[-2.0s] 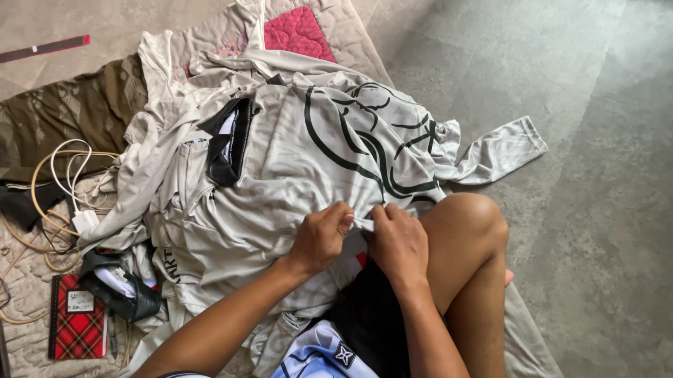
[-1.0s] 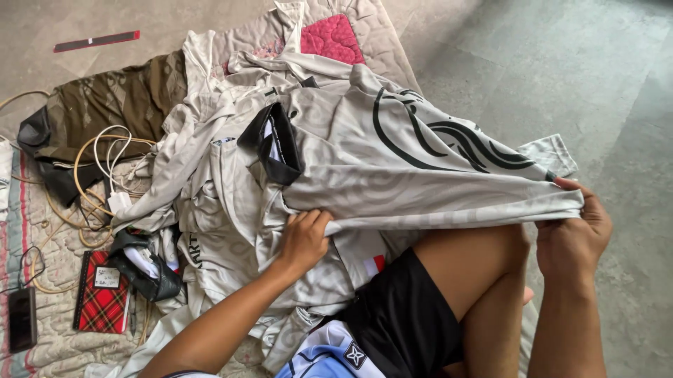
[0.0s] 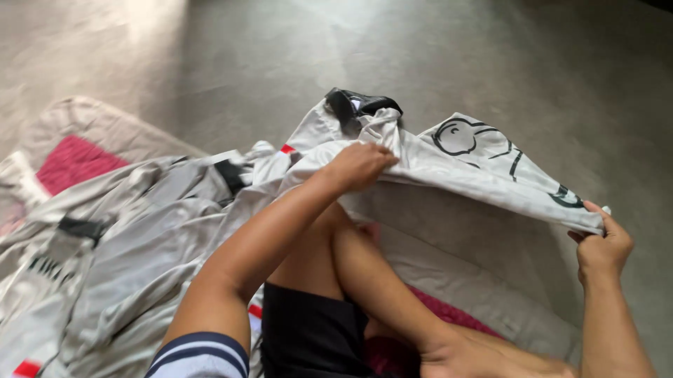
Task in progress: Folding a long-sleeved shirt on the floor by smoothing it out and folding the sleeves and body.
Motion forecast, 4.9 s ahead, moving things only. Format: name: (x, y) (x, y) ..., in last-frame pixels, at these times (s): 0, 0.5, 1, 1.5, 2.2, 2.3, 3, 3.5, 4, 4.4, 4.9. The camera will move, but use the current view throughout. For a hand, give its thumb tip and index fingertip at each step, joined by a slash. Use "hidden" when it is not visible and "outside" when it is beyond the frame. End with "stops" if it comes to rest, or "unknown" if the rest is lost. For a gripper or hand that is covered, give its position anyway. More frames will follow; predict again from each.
light grey long-sleeved shirt with black collar and line drawing: (431, 168) (468, 212) (466, 211) (462, 204) (447, 203) (449, 202) (459, 203) (463, 205) (454, 202) stops
left hand: (381, 166)/(397, 162) (412, 228)/(409, 210) (426, 201)/(441, 177) (442, 158)/(452, 137) (361, 158)/(351, 146) (378, 158)/(356, 142) (383, 128)/(381, 130) (392, 157)/(382, 157) (370, 154)/(368, 147) (378, 154)/(374, 118) (399, 254)/(417, 225)
right hand: (589, 242)/(583, 203) (559, 291)/(579, 266) (509, 274)/(523, 251) (501, 275)/(522, 249) (503, 276)/(523, 249) (502, 275)/(522, 249) (502, 274)/(524, 248) (504, 275)/(524, 249) (504, 275)/(525, 249) (504, 275)/(525, 249) (502, 283)/(531, 250)

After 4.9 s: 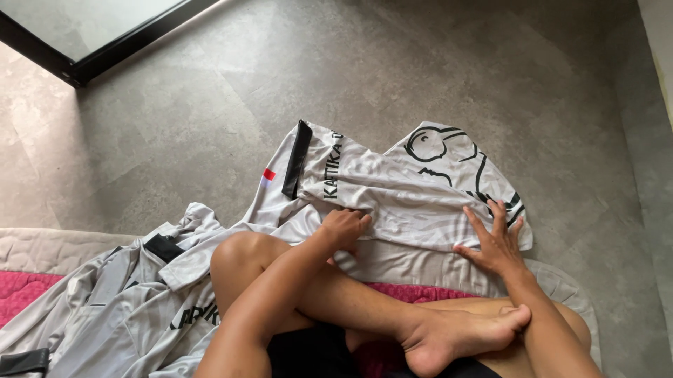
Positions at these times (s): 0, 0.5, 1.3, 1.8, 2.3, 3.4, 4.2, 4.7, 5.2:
light grey long-sleeved shirt with black collar and line drawing: (389, 191) (389, 188) (388, 191) (394, 188) (395, 189) (410, 196) (406, 205) (405, 212) (400, 201)
left hand: (356, 257)/(363, 224) (359, 226)/(353, 205) (353, 186)/(348, 162) (364, 195)/(347, 152) (355, 215)/(351, 165) (351, 173)/(348, 186) (339, 181)/(337, 175) (343, 198)/(344, 185) (306, 170)/(296, 176)
right hand: (453, 247)/(465, 208) (486, 239)/(485, 233) (471, 204)/(467, 185) (428, 153)/(428, 134) (418, 162)/(423, 143) (417, 174)/(430, 140) (445, 160)/(444, 144) (479, 170)/(481, 162) (507, 159)/(496, 147)

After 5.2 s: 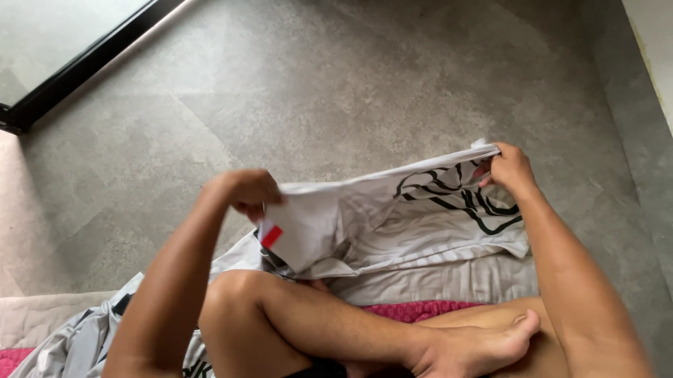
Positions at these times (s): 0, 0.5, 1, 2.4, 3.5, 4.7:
light grey long-sleeved shirt with black collar and line drawing: (389, 220) (385, 178) (382, 175) (389, 182) (391, 175) (392, 169)
left hand: (282, 203)/(272, 209) (326, 176)/(316, 126) (298, 188)/(292, 167) (329, 270)/(335, 247) (328, 257)/(325, 239) (333, 197)/(313, 154)
right hand: (497, 160)/(483, 146) (426, 172)/(438, 129) (439, 214)/(444, 173) (467, 258)/(470, 243) (520, 227)/(522, 221) (474, 178)/(482, 157)

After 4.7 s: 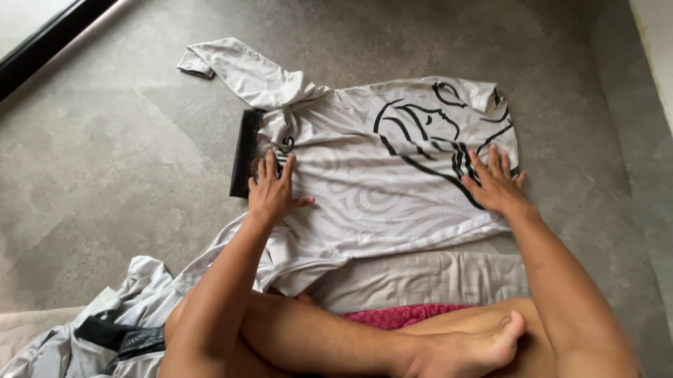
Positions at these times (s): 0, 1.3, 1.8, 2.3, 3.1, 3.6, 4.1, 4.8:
light grey long-sleeved shirt with black collar and line drawing: (376, 168) (380, 141) (379, 142) (379, 146) (383, 154) (383, 151) (384, 155) (382, 142)
left hand: (313, 201)/(289, 155) (272, 205)/(269, 198) (285, 207)/(280, 202) (316, 240)/(319, 227) (289, 285)/(286, 261) (262, 237)/(273, 227) (287, 241)/(279, 226) (267, 249)/(268, 222)
right hand: (463, 176)/(471, 152) (470, 211)/(494, 180) (511, 198)/(519, 190) (516, 209)/(521, 201) (520, 218)/(523, 209) (515, 219)/(522, 206) (523, 238)/(517, 211) (530, 209)/(527, 198)

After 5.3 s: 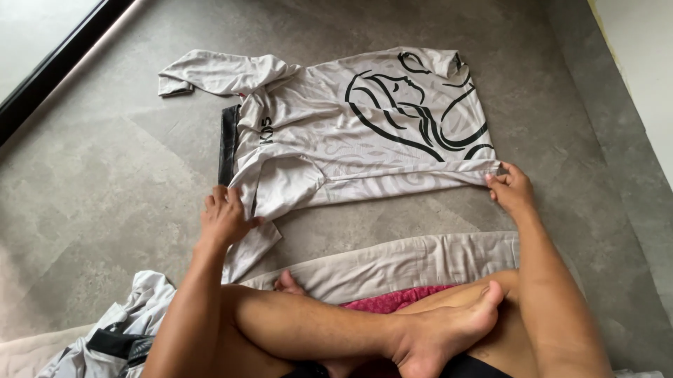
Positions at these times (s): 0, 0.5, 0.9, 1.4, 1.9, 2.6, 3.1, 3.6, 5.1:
light grey long-sleeved shirt with black collar and line drawing: (357, 131) (359, 136) (359, 137) (355, 155) (354, 147) (355, 147) (354, 147) (354, 150) (355, 145)
left hand: (264, 223)/(236, 197) (254, 209)/(247, 207) (252, 205)/(243, 201) (261, 220)/(256, 203) (261, 211)/(257, 178) (246, 210)/(231, 196) (243, 220)/(229, 203) (239, 221)/(228, 205) (266, 217)/(245, 205)
right hand: (487, 179)/(496, 166) (492, 175)/(498, 171) (507, 172)/(512, 169) (488, 187)/(496, 172) (489, 183)/(488, 170) (483, 190)/(485, 174) (487, 194)/(487, 182) (486, 197)/(487, 181) (469, 205)/(471, 183)

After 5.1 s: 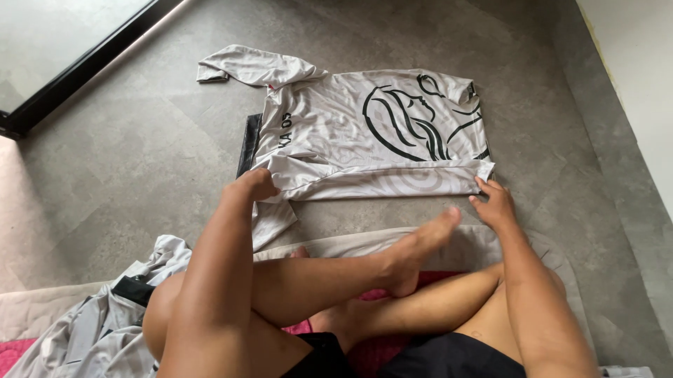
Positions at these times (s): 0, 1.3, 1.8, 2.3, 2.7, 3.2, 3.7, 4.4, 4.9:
left hand: (283, 196)/(264, 185) (285, 208)/(272, 196) (277, 195)/(266, 193) (275, 186)/(270, 188) (281, 167)/(255, 159) (266, 152)/(247, 134) (269, 159)/(265, 152) (265, 199)/(257, 179) (250, 188)/(251, 177)
right hand: (471, 200)/(474, 181) (459, 193)/(468, 182) (462, 190)/(467, 188) (465, 181)/(471, 181) (474, 179)/(471, 160) (474, 174)/(476, 165) (475, 173)/(477, 163) (491, 183)/(502, 180) (498, 177)/(506, 176)

